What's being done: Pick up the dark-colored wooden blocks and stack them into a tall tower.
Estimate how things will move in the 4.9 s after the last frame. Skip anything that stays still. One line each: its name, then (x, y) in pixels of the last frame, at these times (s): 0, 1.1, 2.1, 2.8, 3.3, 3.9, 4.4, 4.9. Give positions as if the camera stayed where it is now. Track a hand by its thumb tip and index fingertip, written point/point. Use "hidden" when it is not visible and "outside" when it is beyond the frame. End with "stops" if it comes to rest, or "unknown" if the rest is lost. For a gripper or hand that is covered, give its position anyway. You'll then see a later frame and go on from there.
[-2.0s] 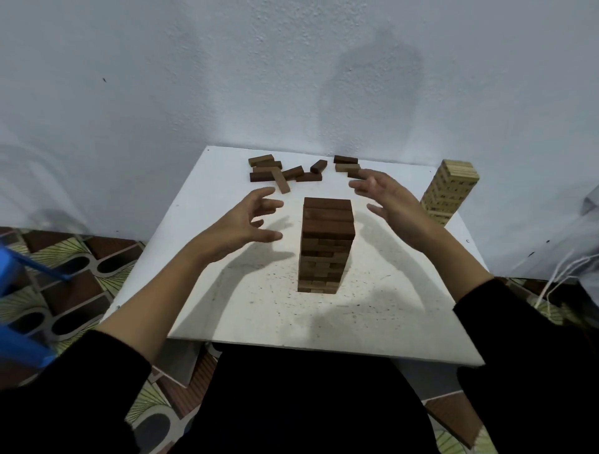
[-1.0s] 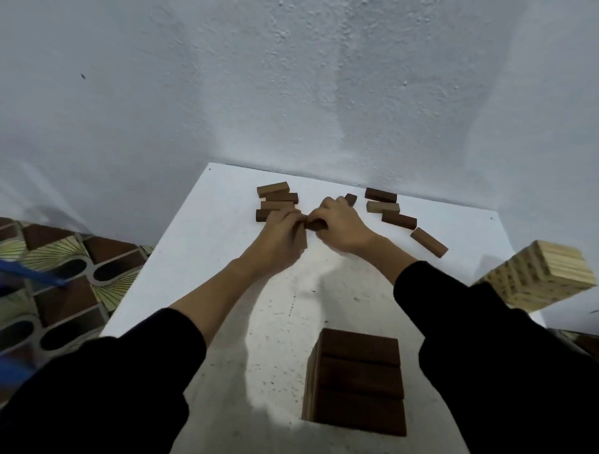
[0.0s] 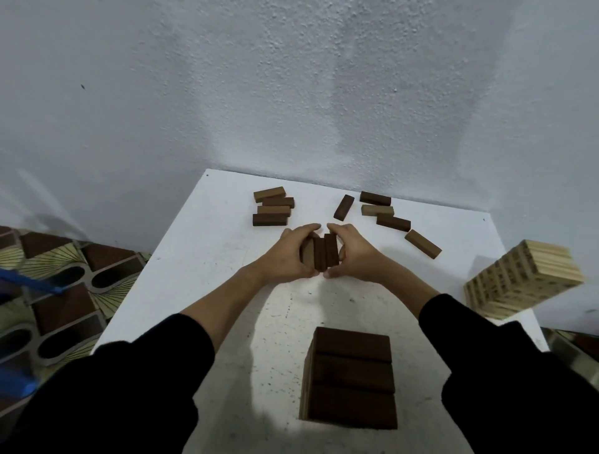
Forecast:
light brown wooden block: (308, 253) (319, 244) (331, 364) (330, 367) (330, 363) (328, 376) stops
dark brown wooden block: (319, 254) (333, 247) (357, 370) (356, 371) (358, 367) (357, 378) stops
dark brown wooden block: (331, 250) (348, 246) (387, 373) (386, 375) (387, 372) (386, 384) stops
left hand: (320, 272)/(318, 226) (331, 272)/(329, 210) (353, 405)/(363, 277) (353, 409)/(357, 280) (349, 400)/(353, 279) (271, 352)/(297, 304) unknown
right hand: (322, 274)/(327, 225) (336, 266)/(337, 212) (361, 408)/(365, 288) (356, 416)/(367, 289) (356, 416)/(369, 291) (455, 357)/(405, 301) (433, 360)/(365, 315) (360, 427)/(391, 298)

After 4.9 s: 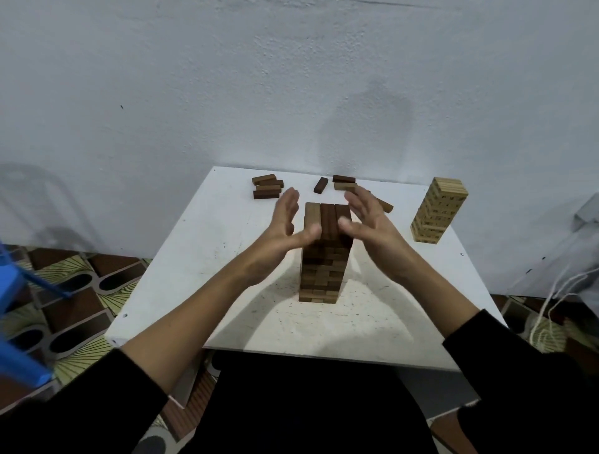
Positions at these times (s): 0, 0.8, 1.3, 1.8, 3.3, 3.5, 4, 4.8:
dark brown wooden block: (267, 195) (267, 195) (267, 195) (267, 195) (271, 195) (272, 195) (284, 206) (307, 216)
dark brown wooden block: (358, 192) (358, 192) (358, 192) (358, 192) (357, 191) (354, 194) (309, 212) (314, 212)
medium brown wooden block: (384, 205) (384, 205) (384, 205) (384, 205) hidden hidden hidden (321, 215)
left hand: (334, 224)/(303, 187) (326, 244)/(308, 182) (332, 219)/(307, 185) (293, 188)/(323, 203) (261, 208)/(261, 200) (259, 207)/(260, 203) (286, 214)/(283, 206) (306, 222)/(303, 196)
right hand: (329, 222)/(346, 189) (328, 242)/(335, 183) (331, 236)/(339, 185) (363, 193)/(332, 215) (375, 202)/(361, 188) (369, 205)/(356, 190) (328, 216)/(320, 208) (305, 221)/(320, 211)

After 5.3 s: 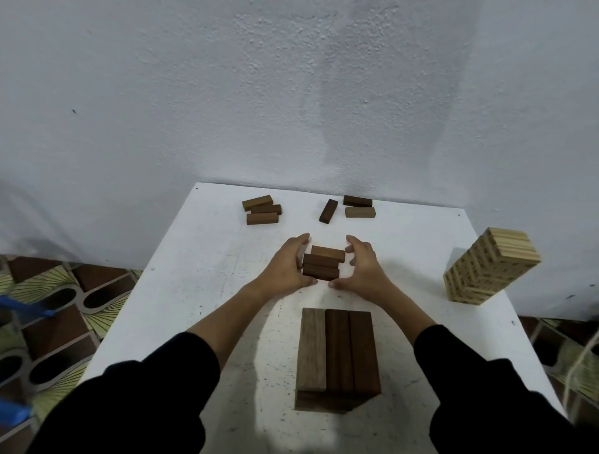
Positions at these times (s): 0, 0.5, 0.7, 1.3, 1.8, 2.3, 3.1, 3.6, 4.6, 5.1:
dark brown wooden block: (320, 272) (320, 272) (321, 273) (321, 273) (321, 273) (321, 273) (321, 274) (322, 268) (345, 362) (347, 365)
dark brown wooden block: (321, 261) (320, 261) (321, 262) (321, 261) (321, 261) (321, 261) (321, 261) (322, 256) (347, 345) (347, 349)
medium brown wooden block: (328, 253) (321, 251) (321, 251) (321, 252) (321, 251) (321, 251) (321, 252) (322, 247) (347, 325) (346, 329)
left hand: (318, 278)/(309, 233) (318, 280)/(307, 237) (317, 280)/(305, 235) (317, 280)/(303, 233) (317, 280)/(303, 234) (316, 280)/(303, 234) (315, 281)/(303, 231) (316, 275)/(305, 223) (334, 388)/(319, 256) (339, 392)/(322, 261)
right hand: (326, 283)/(345, 236) (329, 282)/(339, 242) (328, 282)/(340, 243) (328, 282)/(339, 242) (328, 281)/(339, 242) (346, 272)/(341, 243) (340, 278)/(339, 238) (332, 277)/(333, 233) (368, 383)/(356, 280) (353, 401)/(356, 276)

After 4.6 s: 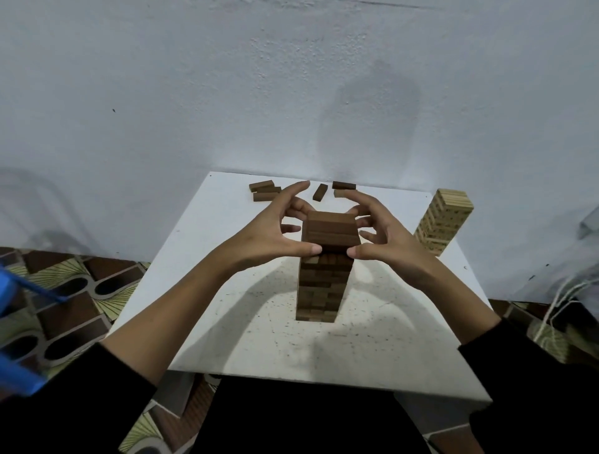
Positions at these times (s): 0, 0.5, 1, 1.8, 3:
right hand: (345, 255)/(337, 197) (336, 264)/(337, 194) (331, 262)/(334, 196) (367, 212)/(351, 204) (336, 233)/(344, 207)

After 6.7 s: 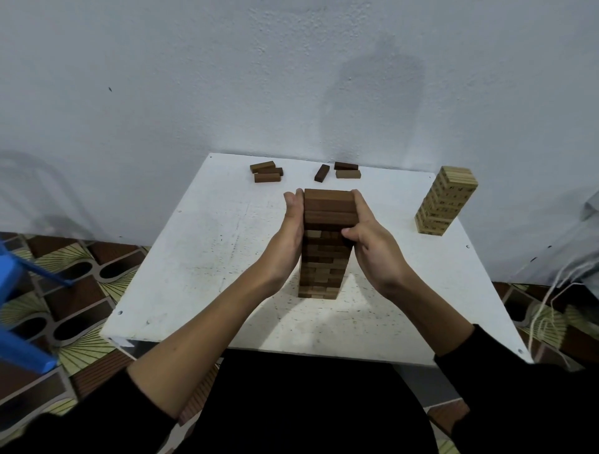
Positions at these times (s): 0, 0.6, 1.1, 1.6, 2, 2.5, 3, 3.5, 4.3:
dark brown wooden block: (322, 172) (322, 172) (322, 172) (323, 172) (317, 185) (315, 192) (315, 193) (318, 156) (314, 192)
tan wooden block: (348, 174) (348, 174) (348, 174) (341, 178) (326, 193) (323, 194) (324, 195) (329, 159) (332, 193)
dark brown wooden block: (346, 166) (346, 166) (346, 166) (341, 171) (334, 186) (332, 192) (333, 193) (341, 158) (349, 192)
right hand: (343, 233)/(348, 187) (368, 198)/(359, 173) (355, 183)/(339, 174) (339, 180)/(336, 172) (324, 194)/(337, 178) (324, 208)/(328, 176) (325, 209)/(327, 176) (330, 176)/(335, 129) (334, 215)/(336, 147)

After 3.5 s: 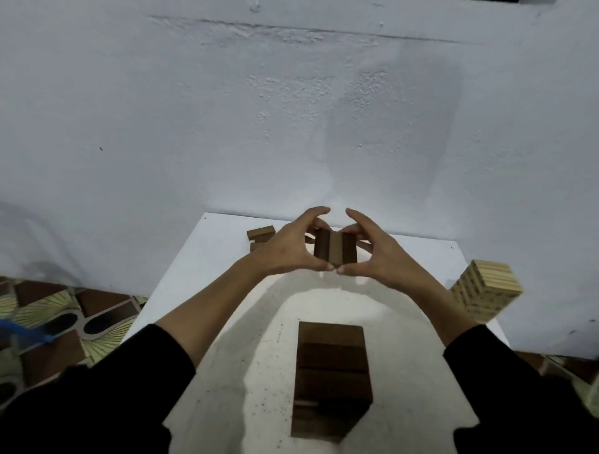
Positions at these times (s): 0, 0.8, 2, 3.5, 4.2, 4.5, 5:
dark brown wooden block: (322, 245) (312, 338) (313, 347) stops
tan wooden block: (335, 248) (336, 341) (338, 351) stops
dark brown wooden block: (349, 248) (360, 344) (362, 356) stops
left hand: (331, 270)/(330, 214) (334, 385)/(329, 271) (339, 410)/(318, 278) (330, 428)/(294, 291) (326, 399)/(297, 278) (326, 403)/(298, 281) (329, 406)/(300, 286)
right hand: (336, 273)/(343, 212) (338, 383)/(343, 278) (335, 405)/(351, 281) (339, 425)/(360, 299) (337, 399)/(359, 288) (341, 406)/(364, 289) (334, 405)/(362, 291)

